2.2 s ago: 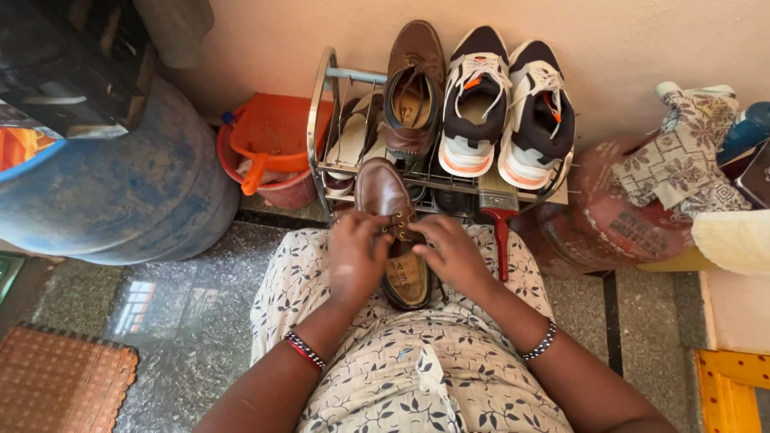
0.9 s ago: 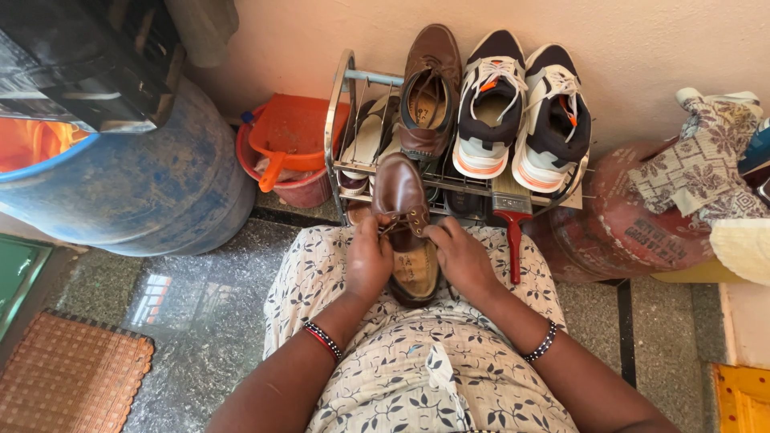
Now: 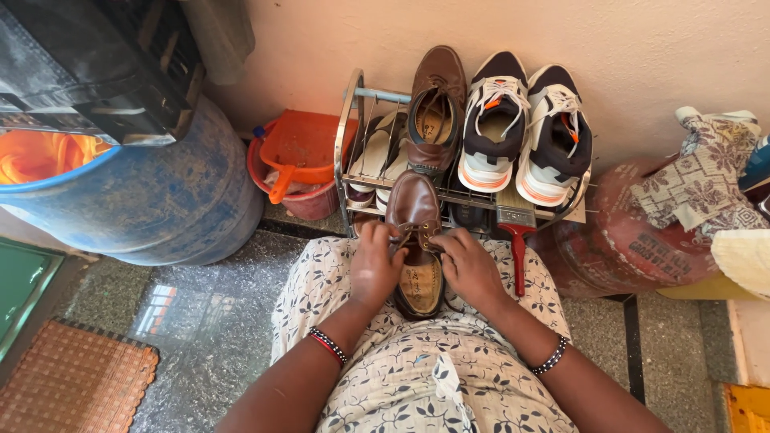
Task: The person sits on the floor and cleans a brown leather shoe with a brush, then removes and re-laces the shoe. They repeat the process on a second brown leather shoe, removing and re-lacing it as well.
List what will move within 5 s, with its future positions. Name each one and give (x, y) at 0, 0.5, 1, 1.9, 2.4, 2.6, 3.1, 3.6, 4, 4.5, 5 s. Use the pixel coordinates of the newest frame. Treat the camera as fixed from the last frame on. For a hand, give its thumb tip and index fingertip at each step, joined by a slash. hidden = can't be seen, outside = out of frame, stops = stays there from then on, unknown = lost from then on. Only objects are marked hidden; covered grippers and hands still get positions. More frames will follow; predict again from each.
dark brown shoelace: (409, 235) (414, 233) (421, 231) (421, 232) (424, 235) (426, 233) (416, 239) (426, 235) (420, 237) (431, 238) (420, 235)
left hand: (402, 253)/(391, 237) (415, 258)/(389, 242) (411, 264)/(390, 250) (418, 262)/(393, 258) (420, 262)/(394, 257) (419, 263)/(393, 256) (418, 260)/(398, 235) (422, 273)/(445, 233) (436, 271)/(426, 261) (428, 261)/(418, 258) (415, 247)/(416, 240)
right hand: (444, 258)/(437, 240) (426, 239)/(425, 224) (430, 218)/(428, 218) (431, 230)/(426, 209) (445, 248)/(440, 220) (449, 249)/(443, 223) (437, 270)/(425, 244) (447, 261)/(436, 244) (439, 269)/(425, 244) (462, 241)/(450, 232) (447, 263)/(432, 245)

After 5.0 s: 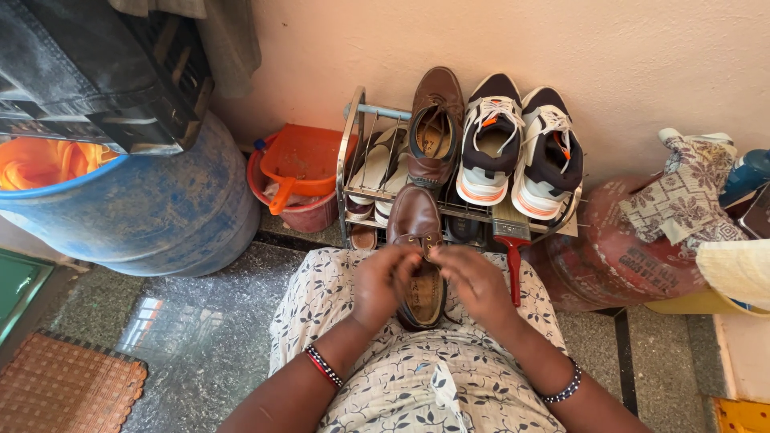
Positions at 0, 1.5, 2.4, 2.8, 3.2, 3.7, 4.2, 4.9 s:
dark brown shoelace: (421, 247) (415, 241) (419, 239) (421, 241) (415, 238) (411, 239) (392, 241) (405, 234)
left hand: (415, 259)/(417, 252) (396, 259)/(390, 249) (378, 257)/(400, 228) (383, 268)/(414, 237) (399, 274)/(407, 262) (428, 294)/(436, 285) (317, 214)/(326, 218) (385, 231)/(388, 226)
right hand: (447, 275)/(433, 257) (442, 280)/(434, 257) (458, 260)/(465, 245) (455, 260)/(464, 245) (450, 259)/(463, 246) (452, 262)/(460, 250) (451, 262)/(462, 248) (447, 265)/(457, 250)

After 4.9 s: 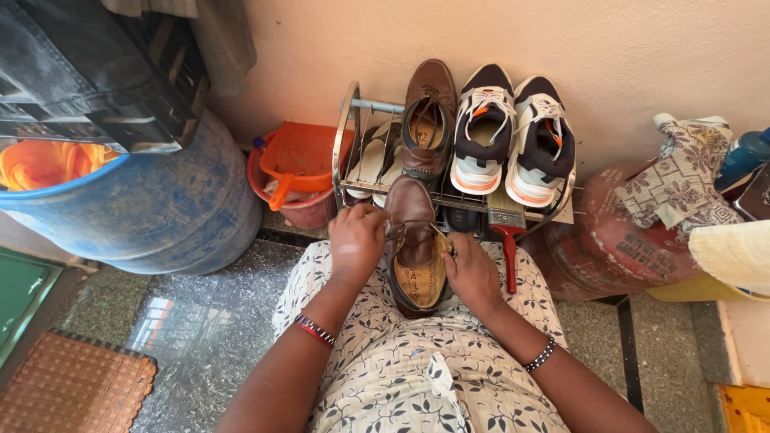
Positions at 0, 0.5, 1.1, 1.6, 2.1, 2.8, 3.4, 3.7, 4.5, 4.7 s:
dark brown shoelace: (402, 225) (416, 225) (428, 210) (430, 168) (450, 207) (435, 249) (397, 237) (398, 245) (416, 297) (415, 285)
left hand: (382, 222)/(385, 217) (404, 218)/(402, 217) (414, 168)/(416, 169) (435, 111)/(440, 96) (462, 96)/(465, 86) (401, 125)/(403, 97) (221, 206)/(206, 190) (261, 218)/(256, 207) (360, 250)/(358, 239) (358, 252)/(358, 246)
right hand: (444, 254)/(453, 240) (443, 258)/(451, 242) (442, 259)/(447, 242) (441, 259)/(446, 243) (440, 259)/(445, 245) (434, 272)/(416, 273) (465, 246)/(454, 251) (476, 237)/(462, 237) (440, 292)/(426, 302) (440, 293)/(423, 302)

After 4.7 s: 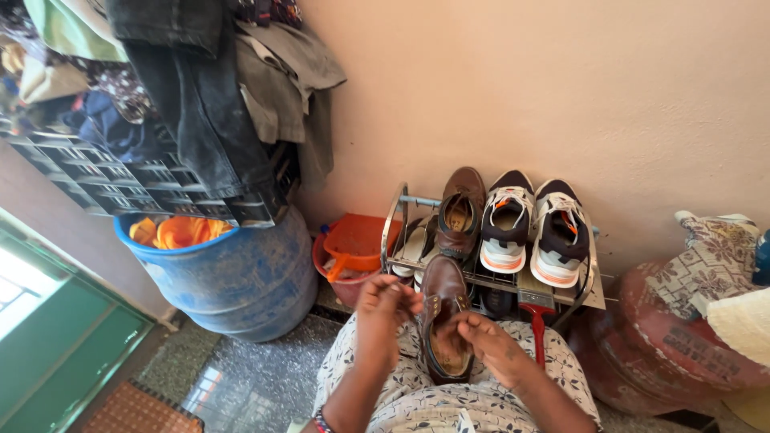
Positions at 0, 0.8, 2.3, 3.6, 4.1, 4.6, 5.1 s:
dark brown shoelace: (438, 316) (436, 315) (456, 325) (426, 314) stops
red-handled paintbrush: (537, 312) (537, 312) (537, 312) (537, 312) (537, 312) (537, 312) (532, 294)
left hand: (396, 285)/(396, 281) (356, 262)/(355, 257) (437, 308)/(442, 298) (417, 309)/(420, 300) (423, 308)/(420, 294) (420, 313)/(417, 293) (415, 312)/(418, 298)
right hand: (458, 326)/(445, 336) (495, 325)/(483, 330) (475, 325)/(469, 326) (469, 342)/(449, 326) (459, 310)/(459, 280) (471, 321)/(476, 276) (537, 302)/(516, 281)

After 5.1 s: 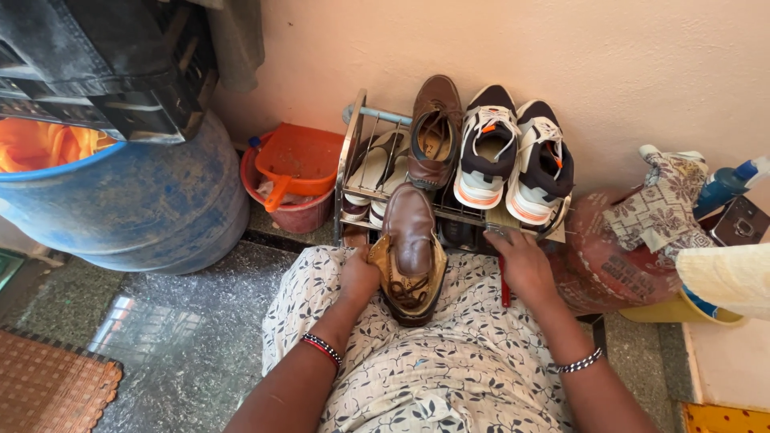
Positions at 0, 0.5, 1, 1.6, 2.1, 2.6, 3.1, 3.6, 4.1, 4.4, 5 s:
red-handled paintbrush: (503, 247) (499, 245) (435, 239) (442, 278) (408, 252) (406, 244) (435, 228) (470, 238) (482, 258) stops
left hand: (369, 265)/(371, 247) (373, 263)/(377, 250) (378, 258)/(379, 243) (383, 258)/(386, 245) (401, 277)/(386, 259) (401, 282)/(385, 250) (401, 277)/(383, 246) (401, 276)/(384, 236) (413, 288)/(402, 233) (411, 273)/(409, 229) (395, 258)/(408, 227)
right hand: (511, 257)/(489, 233) (501, 268)/(491, 257) (441, 269)/(434, 258) (462, 297)/(449, 288) (410, 271)/(408, 266) (409, 273)/(408, 272) (439, 267)/(429, 252) (488, 252)/(484, 251) (496, 274)/(487, 266) stops

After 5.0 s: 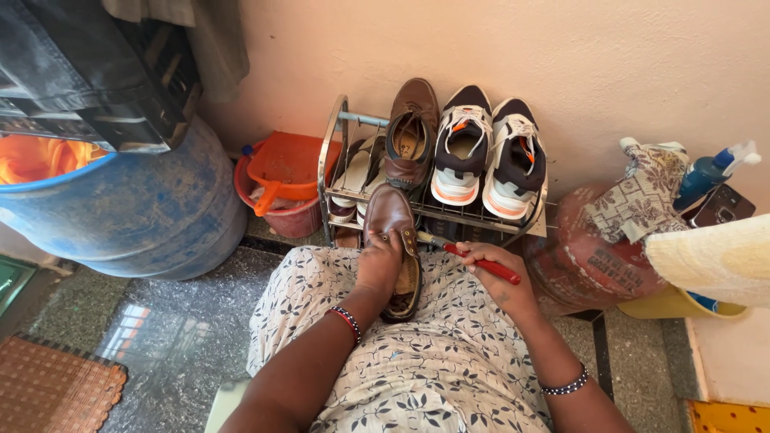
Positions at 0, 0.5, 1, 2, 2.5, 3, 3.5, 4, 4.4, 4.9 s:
brown leather shoe: (392, 250) (362, 243) (340, 219) (318, 209) (325, 205) (319, 205) (318, 206) (356, 237) (360, 241) (370, 247)
red-handled paintbrush: (461, 251) (457, 242) (416, 311) (423, 250) (423, 284) (405, 292) (420, 293) (483, 261) (489, 251) (495, 250)
left hand: (380, 257)/(392, 226) (334, 239)/(342, 213) (311, 221)/(313, 194) (332, 231)/(345, 229) (330, 236)/(339, 237) (337, 234)/(339, 237) (336, 232)/(338, 240) (333, 243)/(325, 212) (349, 258)/(346, 214) (348, 256)/(359, 219)
right hand: (468, 267)/(466, 262) (468, 269)/(467, 262) (438, 322)/(432, 323) (440, 286)/(429, 295) (429, 307)/(421, 306) (414, 318)/(407, 322) (429, 318)/(418, 312) (489, 288)/(475, 277) (494, 278)/(483, 268) (506, 275)/(491, 268)

